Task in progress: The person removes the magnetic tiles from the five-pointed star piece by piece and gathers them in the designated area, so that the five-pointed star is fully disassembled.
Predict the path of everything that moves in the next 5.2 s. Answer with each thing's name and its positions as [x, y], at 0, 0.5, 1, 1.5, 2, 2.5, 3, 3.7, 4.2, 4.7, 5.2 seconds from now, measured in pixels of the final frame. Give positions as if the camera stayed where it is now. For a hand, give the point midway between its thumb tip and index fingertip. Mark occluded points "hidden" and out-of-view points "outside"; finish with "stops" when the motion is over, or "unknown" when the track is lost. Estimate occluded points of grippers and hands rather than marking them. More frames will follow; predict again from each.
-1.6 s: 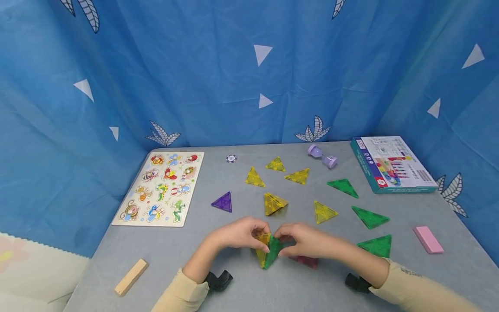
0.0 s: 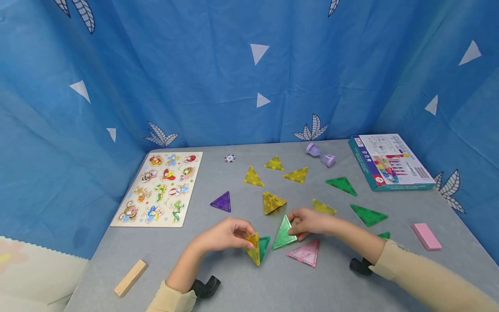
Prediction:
teal triangular magnetic tile: [264, 246] [272, 239] [276, 230] [296, 188] [299, 156] stops
yellow right-angled triangular magnetic tile: [254, 249] [262, 244] [265, 233] [245, 230] [241, 239] [235, 241] stops
yellow triangular magnetic tile: [268, 205] [268, 205] [268, 205] [268, 205] [268, 205] [268, 205] [268, 205] [269, 205] [264, 202] [254, 201] [241, 196]
purple triangular magnetic tile: hidden hidden hidden hidden hidden hidden hidden hidden [271, 211] [260, 208] [249, 205]
left hand: [254, 248] [260, 243] [262, 232] [252, 221] [252, 235] [246, 241] [244, 245] [270, 209] [267, 205] [253, 206] [243, 204]
right hand: [288, 230] [276, 235] [282, 232] [304, 189] [306, 155] [304, 155] [304, 158] [276, 206] [270, 206] [281, 188] [279, 194]

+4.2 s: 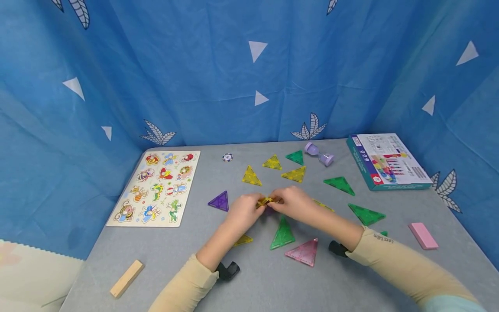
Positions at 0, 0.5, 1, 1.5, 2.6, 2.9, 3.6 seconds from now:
yellow right-angled triangular magnetic tile: [272, 199] [279, 192] [274, 202] stops
yellow triangular magnetic tile: [263, 202] [252, 200] [239, 196] [241, 196] [244, 200] [227, 176] [224, 178]
purple triangular magnetic tile: [269, 211] [258, 208] [247, 205] [249, 205] [286, 202] [316, 207] [343, 263]
left hand: [265, 205] [252, 206] [241, 204] [243, 205] [239, 201] [221, 176] [219, 174]
right hand: [268, 205] [279, 188] [278, 193] [280, 187] [292, 202] [322, 205] [345, 257]

